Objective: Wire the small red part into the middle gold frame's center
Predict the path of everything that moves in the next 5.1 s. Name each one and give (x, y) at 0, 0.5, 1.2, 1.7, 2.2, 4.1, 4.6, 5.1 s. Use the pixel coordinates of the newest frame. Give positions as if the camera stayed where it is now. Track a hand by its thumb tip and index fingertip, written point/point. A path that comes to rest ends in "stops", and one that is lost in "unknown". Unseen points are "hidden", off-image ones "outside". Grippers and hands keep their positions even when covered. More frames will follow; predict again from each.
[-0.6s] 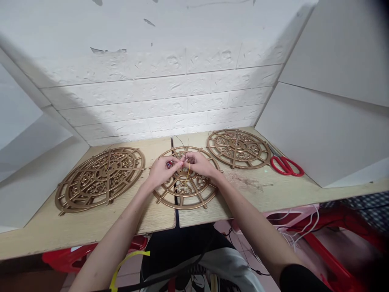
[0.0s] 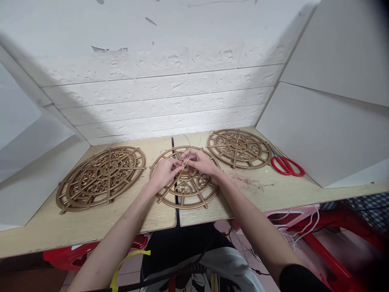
thin wire leads: (187, 152) (188, 155) (191, 149) (183, 153) (184, 151) (177, 148) (179, 149) (178, 145)
left hand: (184, 167)/(183, 167) (181, 165)/(182, 166) (183, 162)/(185, 162) (181, 161)/(181, 157) (181, 161)/(182, 159) (176, 161)/(180, 159) (188, 169)/(183, 170) (180, 159)/(180, 162)
right hand: (183, 162)/(182, 158) (180, 172)/(182, 165) (182, 157)/(186, 159) (180, 162)/(180, 162) (181, 162)/(182, 162) unknown

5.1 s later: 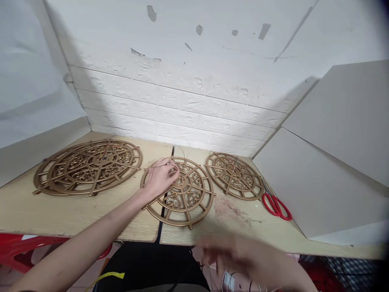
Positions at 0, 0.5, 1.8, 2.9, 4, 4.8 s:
small red cylindrical part: hidden (161, 164) (160, 174) (160, 177) (159, 180) (164, 170)
thin wire leads: (179, 156) (177, 159) (191, 157) (182, 159) (186, 155) (186, 159)
left hand: (178, 170)/(177, 173) (175, 161)/(175, 161) (166, 152)/(174, 149) (176, 163)/(176, 161) (174, 165)/(175, 162) (167, 170)/(165, 153)
right hand: (211, 226)/(205, 219) (173, 172)/(172, 173) (199, 159)/(197, 161) (190, 164)/(187, 167) (192, 164)/(192, 166) (204, 159)/(203, 159)

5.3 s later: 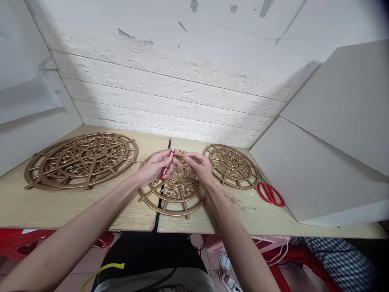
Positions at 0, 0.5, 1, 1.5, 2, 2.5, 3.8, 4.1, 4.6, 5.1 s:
small red cylindrical part: (168, 163) (167, 161) (166, 158) (167, 166) (169, 172) (169, 172) (162, 164) (157, 162) (158, 159) (160, 159)
thin wire leads: (181, 155) (177, 160) (177, 162) (179, 158) (181, 159) (181, 158) (177, 159) (179, 158) (168, 166) (165, 168)
left hand: (175, 158)/(180, 154) (179, 164)/(176, 165) (178, 162)/(175, 161) (176, 159)/(179, 163) (181, 165)/(183, 159) (180, 165)/(182, 157) (169, 152)/(167, 149) (162, 149)/(158, 148) (159, 150)/(156, 149) (159, 151)/(155, 150)
right hand: (184, 157)/(183, 157) (179, 161)/(178, 161) (178, 162)/(177, 164) (182, 161)/(181, 163) (183, 158)/(182, 160) (181, 159)/(181, 161) (181, 161)/(178, 161) (181, 160)/(181, 160) (171, 169)/(170, 170) (169, 171)/(168, 172)

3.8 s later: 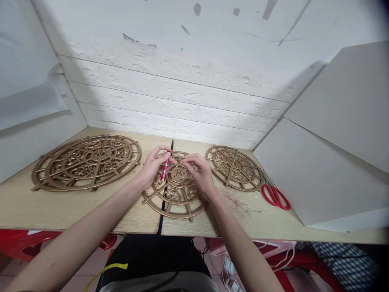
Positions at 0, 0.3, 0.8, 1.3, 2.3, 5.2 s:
thin wire leads: (181, 161) (183, 160) (172, 168) (169, 170) (168, 172) hidden
left hand: (173, 154)/(170, 151) (166, 151)/(162, 150) (162, 152)/(159, 151) (162, 153)/(159, 152) (164, 153)/(158, 151) (169, 154)/(165, 153)
right hand: (185, 163)/(182, 163) (185, 162)/(185, 162) (174, 171)/(174, 172) (173, 173)/(171, 174) (171, 174)/(172, 174) unknown

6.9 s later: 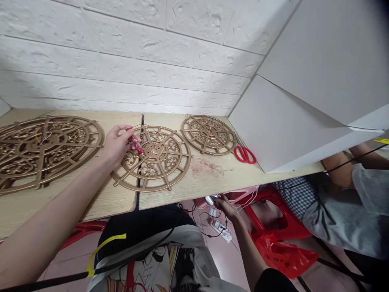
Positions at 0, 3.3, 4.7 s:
left hand: (134, 132)/(132, 128) (134, 131)/(132, 129) (147, 140)/(146, 129)

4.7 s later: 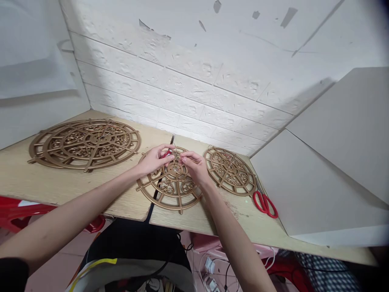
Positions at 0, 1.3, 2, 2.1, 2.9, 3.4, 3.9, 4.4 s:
small red cylindrical part: (165, 154) (161, 146) (163, 152) (164, 153) (168, 153) (173, 157) stops
left hand: (176, 158)/(177, 149) (172, 148)/(174, 146) (177, 155)/(175, 155) (178, 158)/(176, 158) (176, 155)/(180, 155) (178, 159)/(182, 156) (178, 161)/(181, 155) (176, 162)/(180, 155)

